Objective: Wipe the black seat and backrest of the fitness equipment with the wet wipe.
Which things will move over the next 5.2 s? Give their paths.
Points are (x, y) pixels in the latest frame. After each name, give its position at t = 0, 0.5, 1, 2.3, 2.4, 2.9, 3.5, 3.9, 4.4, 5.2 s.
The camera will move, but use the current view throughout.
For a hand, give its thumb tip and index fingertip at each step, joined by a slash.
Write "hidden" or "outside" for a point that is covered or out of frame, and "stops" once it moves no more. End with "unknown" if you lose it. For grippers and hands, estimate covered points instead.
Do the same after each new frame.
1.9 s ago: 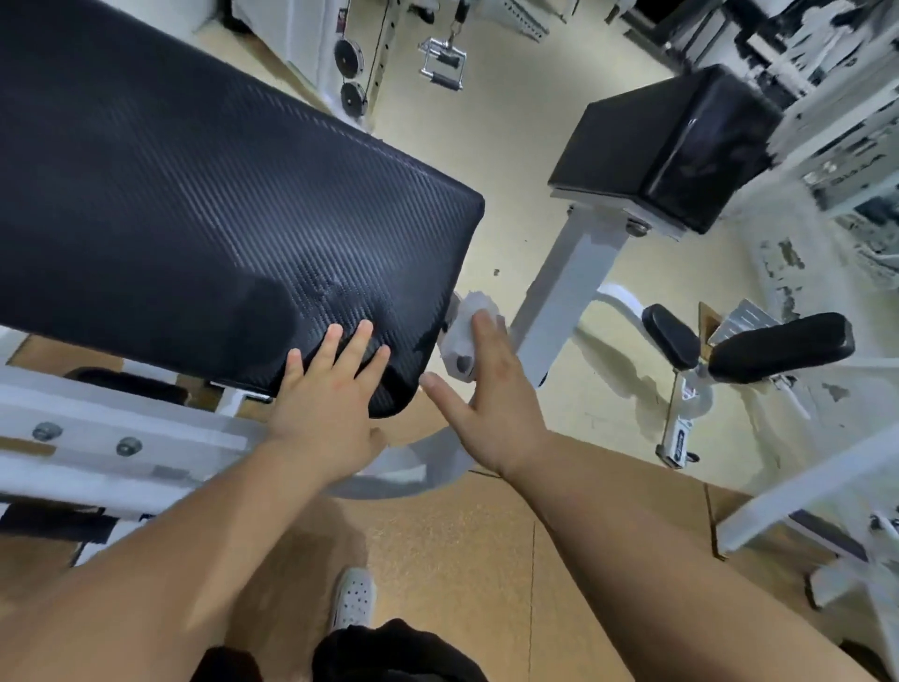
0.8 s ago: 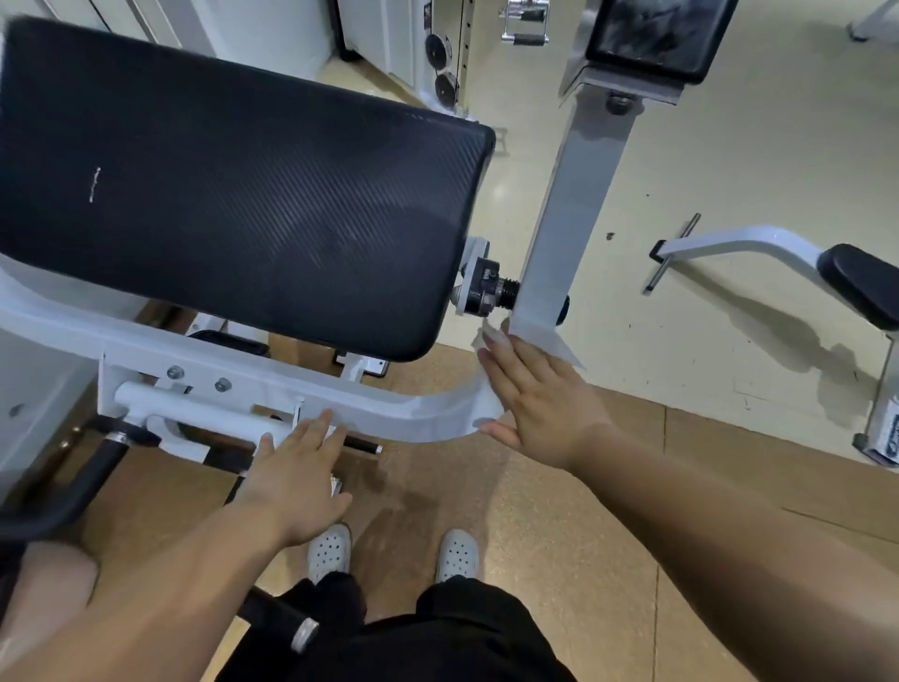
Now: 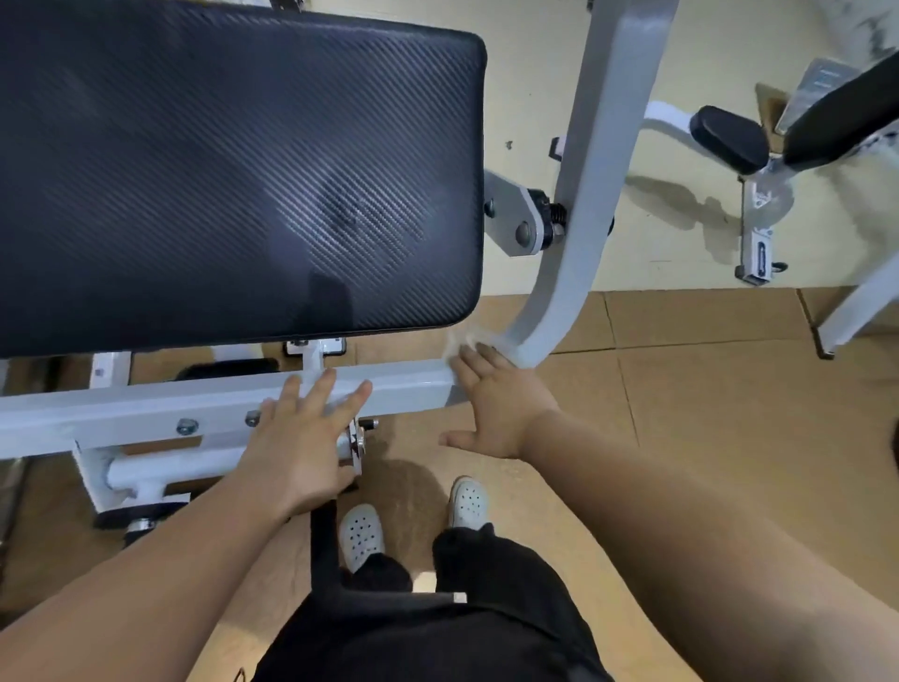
white wet wipe: (476, 350) (457, 355) (534, 308) (538, 336) (517, 365) (491, 347) (438, 359) (422, 365) (460, 355) (324, 391)
left hand: (361, 458)/(366, 371) (354, 455)/(365, 370) (350, 458)/(365, 370) (345, 451)/(366, 372) (346, 454)/(368, 372) (290, 448)/(291, 370) (281, 451)/(278, 382) (311, 449)/(286, 397) (308, 446)/(286, 393) (174, 480)/(183, 392)
right hand: (440, 434)/(453, 351) (393, 439)/(435, 352) (464, 358)/(523, 308) (463, 380)/(515, 327) (444, 406)/(492, 354) (433, 396)/(468, 348) (400, 408)/(416, 358) (357, 400)/(400, 359) (377, 392)/(434, 350) (237, 401)/(328, 360)

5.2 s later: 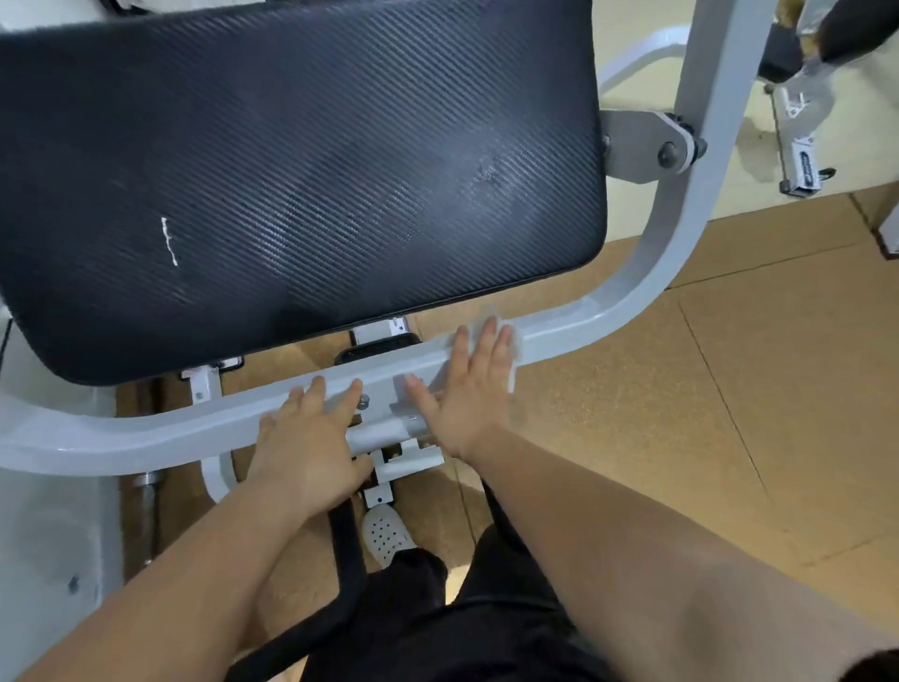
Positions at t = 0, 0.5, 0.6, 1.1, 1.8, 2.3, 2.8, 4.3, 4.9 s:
white wet wipe: (480, 349) (597, 332) (551, 323) (561, 312) (511, 338) (420, 347) (441, 354) (244, 390) (84, 422)
left hand: (372, 448)/(355, 372) (373, 441)/(360, 374) (373, 440)/(362, 372) (377, 459)/(354, 378) (266, 483)/(237, 404) (272, 481)/(237, 403) (273, 474)/(238, 403) (81, 520)/(28, 450) outside
right hand: (412, 369)/(471, 323) (513, 324)/(577, 310) (473, 356)/(534, 319) (503, 357)/(534, 317) (431, 365)/(481, 328) (355, 403)/(398, 333) (358, 375)/(425, 334) (211, 483)/(239, 392) (77, 541)/(74, 428)

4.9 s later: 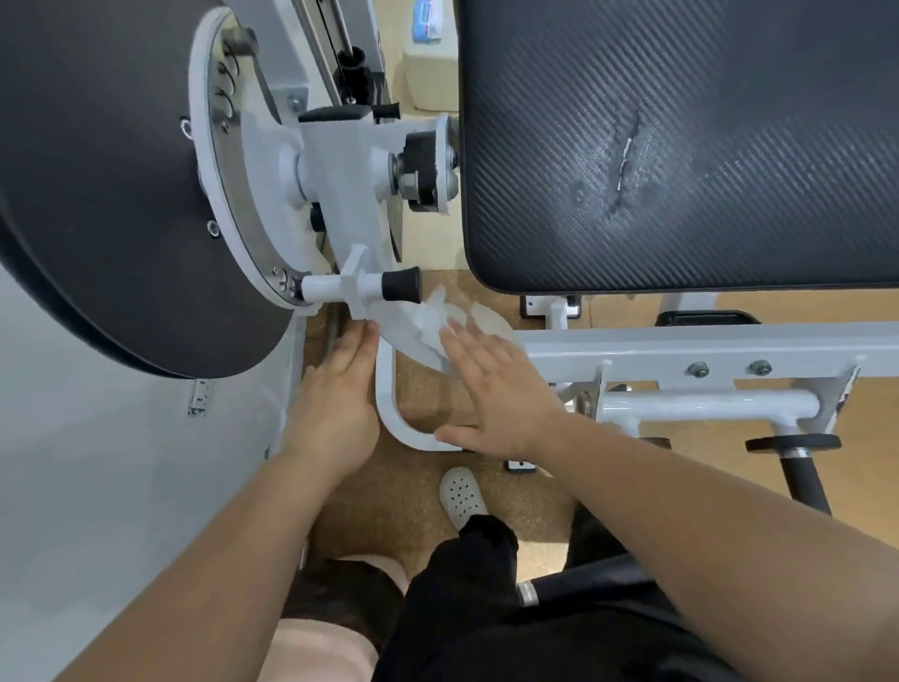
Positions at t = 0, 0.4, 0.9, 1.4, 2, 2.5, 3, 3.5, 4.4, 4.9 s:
white wet wipe: (457, 322) (422, 313) (500, 349) (586, 341) (677, 346) (817, 341) (827, 331) (783, 320) (464, 293) (323, 152)
left hand: (361, 393)/(368, 317) (362, 394)/(364, 314) (391, 391)/(376, 311) (491, 394)/(502, 326) (610, 391)/(616, 324) (678, 411)/(672, 335) (663, 400)/(664, 341) (619, 410)/(612, 339) (356, 345)/(358, 289) (311, 359)/(330, 334)
right hand: (435, 426)/(446, 325) (407, 405)/(387, 328) (505, 430)/(477, 370) (554, 422)/(569, 347) (643, 436)/(667, 359) (752, 420)/(788, 349) (780, 399)/(780, 325) (734, 392)/(733, 318) (441, 318)/(463, 268) (289, 326)/(326, 176)

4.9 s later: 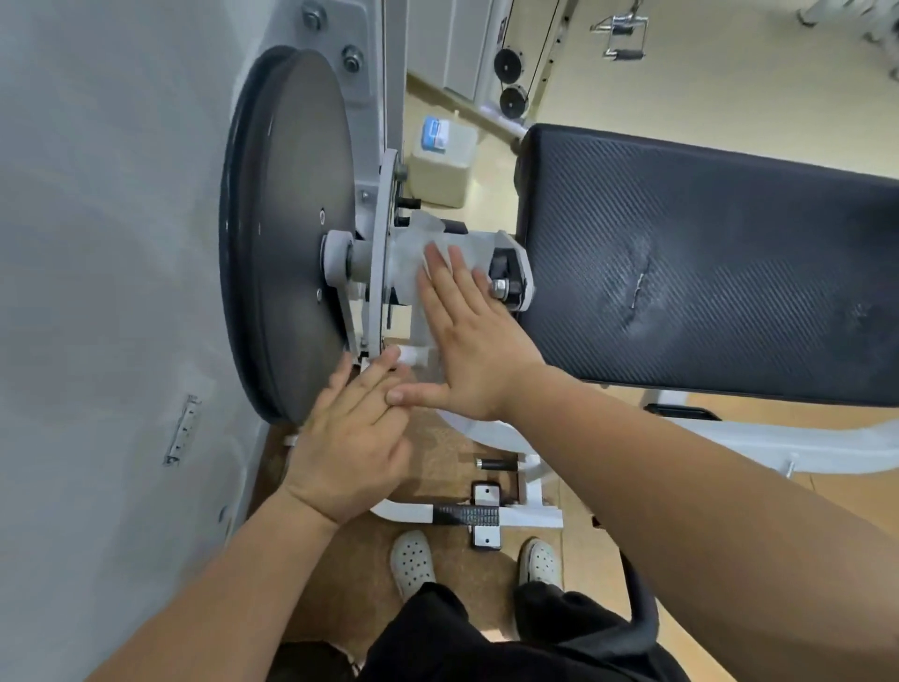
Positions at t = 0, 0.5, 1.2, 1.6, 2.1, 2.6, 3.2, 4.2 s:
white wet wipe: (440, 256) (440, 216) (438, 338) (459, 368) (472, 359) (543, 252) (540, 232) (514, 424)
left hand: (395, 417)/(403, 397) (367, 398)/(379, 366) (384, 405)/(369, 333) (388, 414)/(373, 335) (446, 388)/(456, 319) (464, 336)/(436, 272) (455, 332)/(434, 274) (490, 468)/(482, 402)
right hand: (390, 388)/(427, 270) (354, 314)/(409, 220) (394, 431)/(397, 337) (445, 459)/(449, 366) (458, 431)/(463, 354) (513, 317)/(526, 264) (515, 237)/(519, 230) (544, 485)/(529, 429)

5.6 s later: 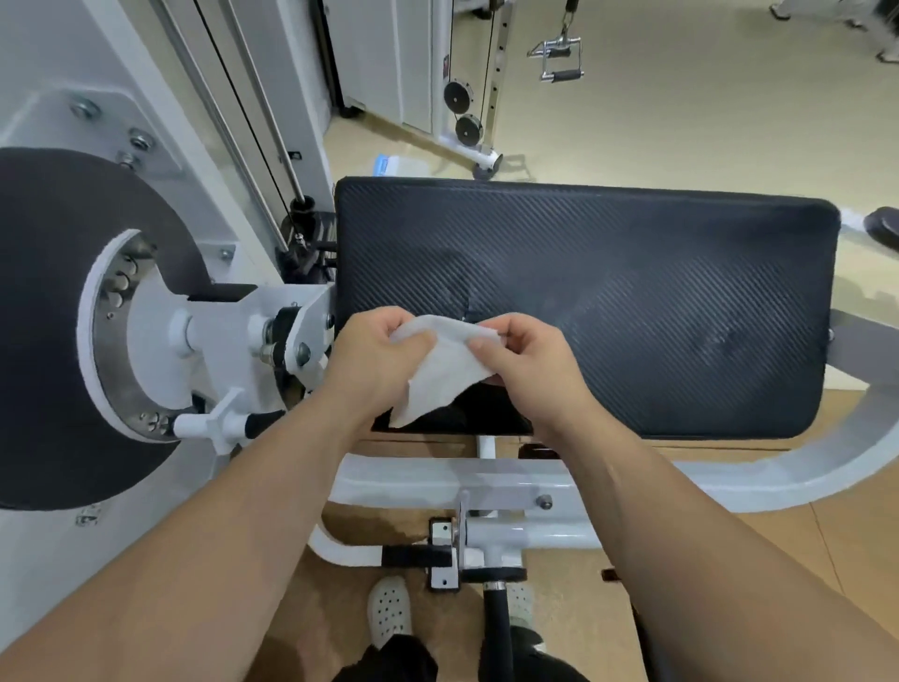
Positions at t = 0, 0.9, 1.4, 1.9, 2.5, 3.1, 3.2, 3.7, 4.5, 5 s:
white wet wipe: (441, 363) (427, 268) (472, 203) (521, 232) (409, 265) (376, 284) (390, 207) (460, 377) (580, 204) (600, 224)
left hand: (427, 335)/(418, 350) (371, 260)/(371, 229) (389, 373)/(379, 316) (381, 359)/(380, 310) (360, 444)/(364, 402) (350, 450)/(359, 396) (346, 448)/(358, 395) (376, 425)/(375, 366) (397, 414)/(382, 348) (395, 409)/(384, 348)
right hand: (475, 342)/(471, 338) (422, 333)/(416, 271) (411, 258)/(453, 188) (470, 313)/(498, 236) (429, 355)/(403, 279) (401, 371)/(366, 299) (372, 297)/(377, 213) (485, 462)/(452, 399) (513, 250)/(560, 196) (542, 276)/(578, 222)

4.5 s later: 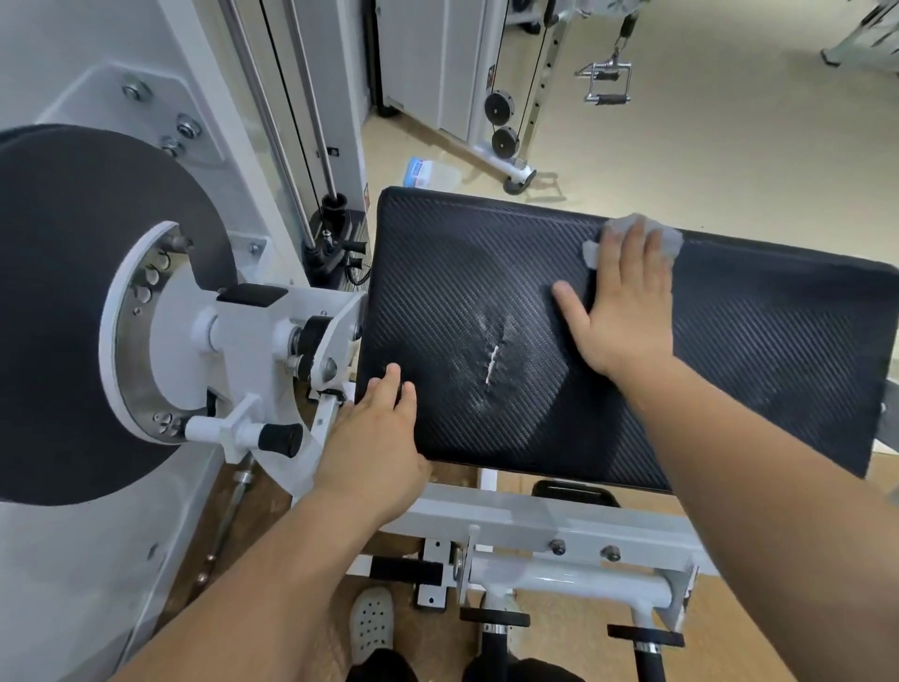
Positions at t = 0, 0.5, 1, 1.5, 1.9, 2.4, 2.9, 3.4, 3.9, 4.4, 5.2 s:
white wet wipe: (634, 243) (652, 267) (514, 339) (508, 310) (641, 298) (738, 375) (629, 424) (613, 444) (693, 467) (705, 450) (777, 316)
left hand: (416, 441)/(407, 368) (415, 436)/(410, 368) (419, 438)/(411, 370) (415, 438)/(410, 369) (413, 438)/(410, 371) (413, 448)/(410, 374) (413, 449)/(406, 374) (544, 477)/(560, 393) (617, 480)/(604, 396) stops
right hand: (556, 283)/(611, 231) (583, 313)/(626, 260) (502, 423)/(500, 347) (471, 399)/(485, 317) (553, 323)/(620, 283) (641, 384)/(707, 360) (561, 477)/(609, 418) (575, 528)/(591, 446) (645, 546)/(669, 464) (669, 529)/(686, 446) (703, 370)/(744, 311)

